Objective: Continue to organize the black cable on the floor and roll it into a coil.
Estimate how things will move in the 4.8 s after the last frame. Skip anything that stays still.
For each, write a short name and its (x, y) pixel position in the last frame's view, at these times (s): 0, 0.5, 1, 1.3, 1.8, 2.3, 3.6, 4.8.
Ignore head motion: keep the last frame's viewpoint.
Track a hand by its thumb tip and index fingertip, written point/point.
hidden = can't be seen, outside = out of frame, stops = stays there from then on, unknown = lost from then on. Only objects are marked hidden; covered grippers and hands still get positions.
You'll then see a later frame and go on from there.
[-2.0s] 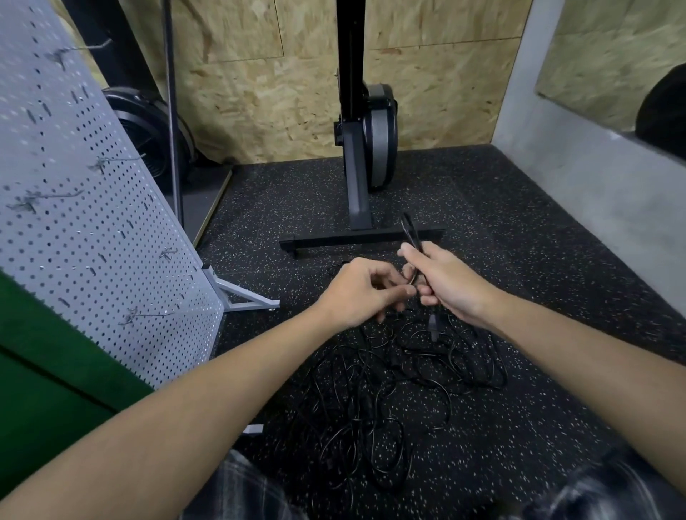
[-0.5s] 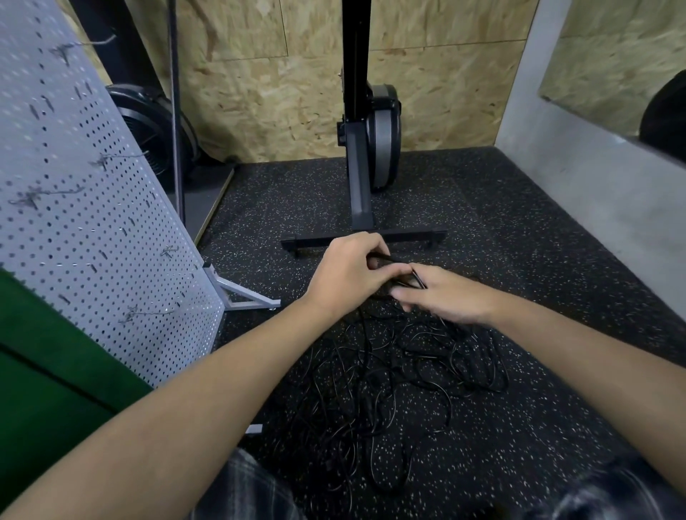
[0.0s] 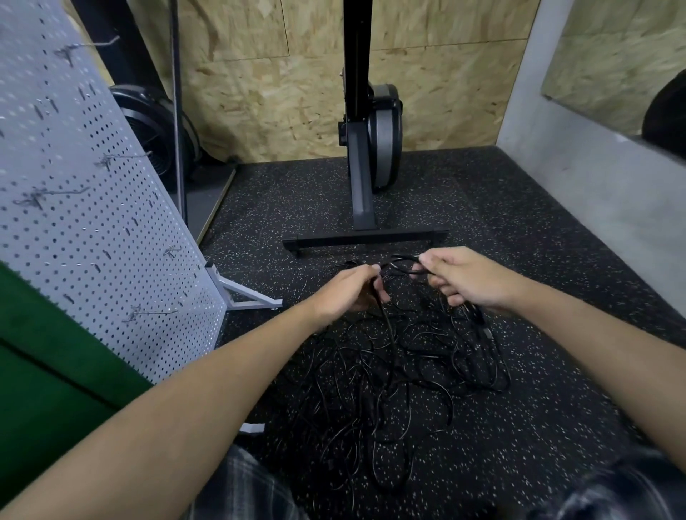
long black power cable: (420, 272) (431, 261) (432, 266) (436, 265) (471, 244) (474, 258) (440, 297) (455, 257)
left hand: (377, 270)/(380, 291) (375, 248)/(390, 256) (405, 270)/(417, 284) (422, 275)/(427, 315) (398, 319)/(393, 330) (411, 307)/(398, 310) (411, 285)/(408, 271) (430, 297)/(426, 318)
right hand: (421, 255)/(409, 276) (406, 258)/(426, 259) (399, 256)/(406, 275) (406, 245)/(410, 262) (454, 210)/(463, 231) (447, 231)/(464, 246) (415, 308)/(439, 319) (423, 237)/(431, 251)

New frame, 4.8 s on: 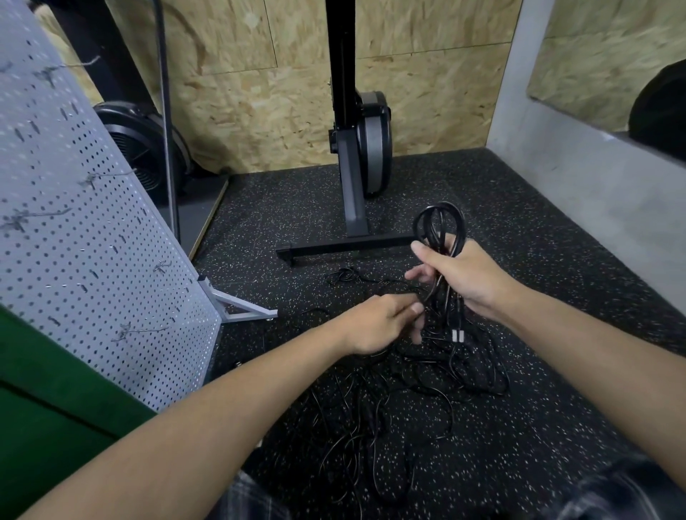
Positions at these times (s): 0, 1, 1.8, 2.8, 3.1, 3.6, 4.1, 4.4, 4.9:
long black power cable: (444, 264) (476, 252) (442, 284) (438, 283) (439, 273) (438, 275) (443, 261) (452, 252) (461, 263)
left hand: (420, 304)/(418, 326) (380, 321)/(366, 331) (404, 279)/(393, 274) (392, 264)/(400, 288) (388, 290)/(394, 304) (411, 285)/(420, 301) (397, 336)/(391, 347) (395, 333)/(384, 343) (375, 285)/(365, 304)
right hand: (410, 245)/(419, 259) (442, 230)/(450, 242) (404, 286)/(403, 276) (403, 276)/(409, 297) (407, 257)/(416, 274) (393, 268)/(402, 278) (408, 237)/(406, 260) (421, 220)/(441, 254) (425, 237)/(453, 263)

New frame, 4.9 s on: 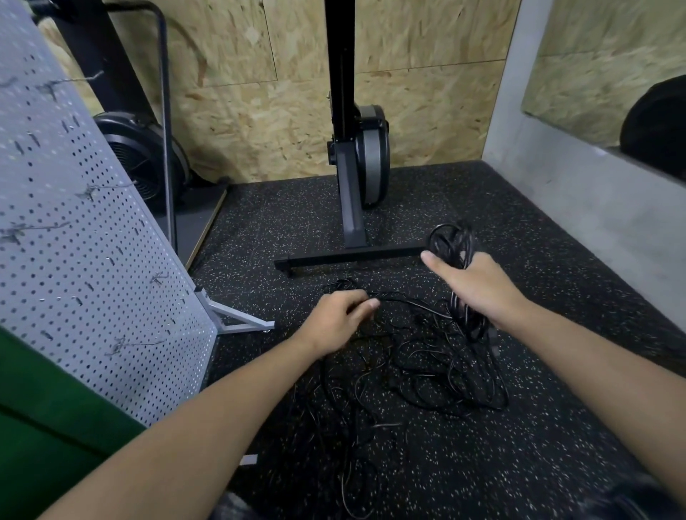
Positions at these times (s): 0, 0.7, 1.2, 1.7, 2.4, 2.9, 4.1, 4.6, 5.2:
long black power cable: (461, 279) (447, 282) (437, 300) (446, 279) (447, 275) (433, 275) (508, 262) (466, 287) (439, 321)
left hand: (374, 300)/(364, 319) (399, 281)/(397, 297) (400, 265)/(391, 270) (390, 289)/(383, 315) (403, 274)/(411, 311) (413, 295)/(406, 342) (378, 301)/(366, 310) (405, 275)/(408, 272) (420, 290)/(389, 280)
right hand: (425, 252)/(453, 278) (401, 298)/(407, 270) (391, 297)/(406, 305) (409, 257)/(416, 281) (399, 258)/(407, 268) (402, 259)/(399, 275) (484, 242)/(502, 258) (418, 251)/(429, 275) (412, 337)/(412, 336)

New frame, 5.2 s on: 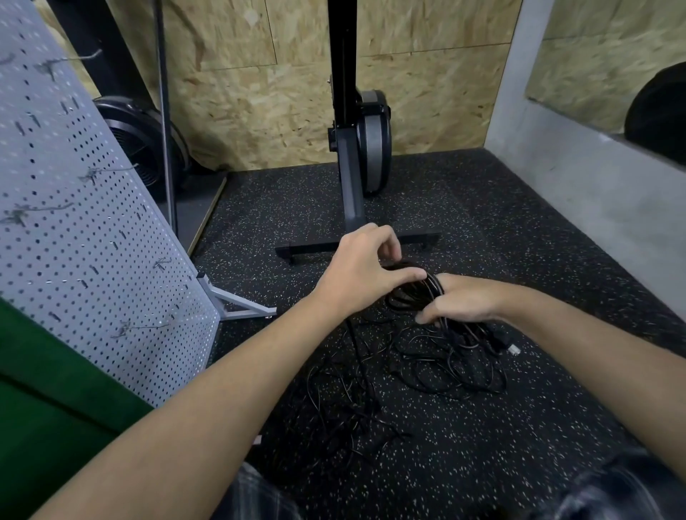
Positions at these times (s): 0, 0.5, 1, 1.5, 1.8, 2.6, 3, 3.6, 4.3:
long black power cable: (442, 302) (443, 283) (449, 265) (445, 271) (458, 257) (484, 250) (465, 267) (441, 301) (465, 251)
left hand: (423, 272)/(392, 263) (391, 258)/(384, 300) (391, 278)/(388, 305) (425, 329)/(418, 332) (404, 328)/(407, 330) (380, 306)/(364, 324) (431, 290)/(416, 286) (427, 274)/(390, 256) (385, 284)/(373, 306)
right hand: (415, 319)/(414, 318) (406, 282)/(417, 289) (416, 243)/(409, 253) (409, 278)/(408, 264) (425, 237)/(426, 240) (448, 229)/(459, 243) (416, 244)/(433, 253) (410, 313)/(420, 291) (432, 234)/(437, 235)

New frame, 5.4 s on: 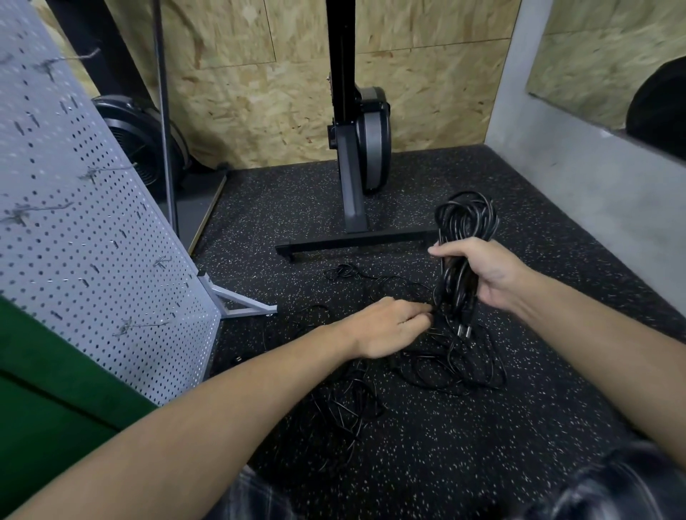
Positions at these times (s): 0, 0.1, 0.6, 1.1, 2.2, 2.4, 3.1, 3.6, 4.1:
long black power cable: (461, 257) (457, 261) (521, 207) (465, 260) (460, 235) (491, 226) (445, 254) (468, 244) (456, 284)
left hand: (427, 313)/(426, 331) (428, 322)/(419, 346) (363, 326)/(345, 348) (375, 281)/(366, 288) (373, 299)/(367, 322) (370, 290)/(362, 309) (420, 314)/(420, 320) (387, 333)/(375, 344) (400, 281)/(395, 280)
right hand: (425, 255)/(428, 254) (422, 256)/(425, 260) (480, 190)/(486, 198) (427, 262)/(438, 263) (426, 222)/(430, 235) (459, 204)/(459, 216) (413, 244)/(414, 243) (433, 226)/(441, 234) (408, 270)/(429, 261)

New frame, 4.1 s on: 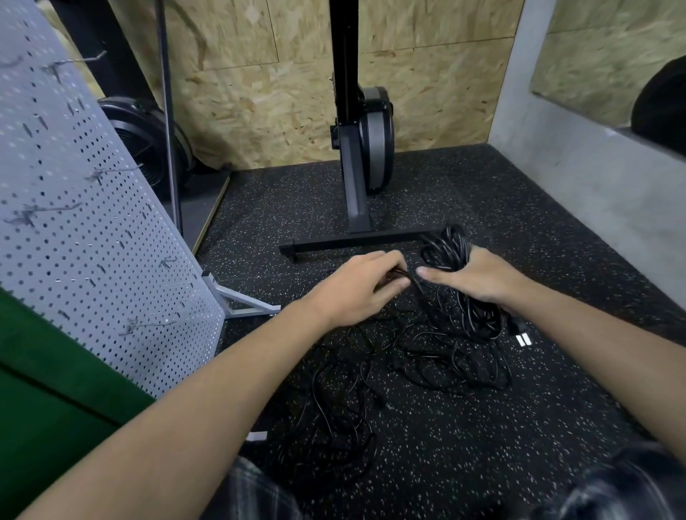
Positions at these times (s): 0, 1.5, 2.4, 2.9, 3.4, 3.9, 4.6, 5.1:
long black power cable: (461, 283) (448, 289) (453, 250) (476, 232) (483, 247) (442, 288) (443, 302) (450, 245)
left hand: (405, 281)/(400, 279) (397, 245)/(368, 279) (417, 295)/(417, 302) (398, 321)/(385, 337) (368, 292)/(363, 298) (415, 276)/(398, 275) (419, 268)/(390, 248) (373, 268)/(367, 294)
right hand: (413, 269)/(434, 261) (411, 291)/(405, 300) (418, 246)/(419, 227) (437, 225)/(445, 225) (443, 233)/(456, 230) (397, 293)/(393, 272) (401, 303)/(413, 306) (422, 219)/(412, 233)

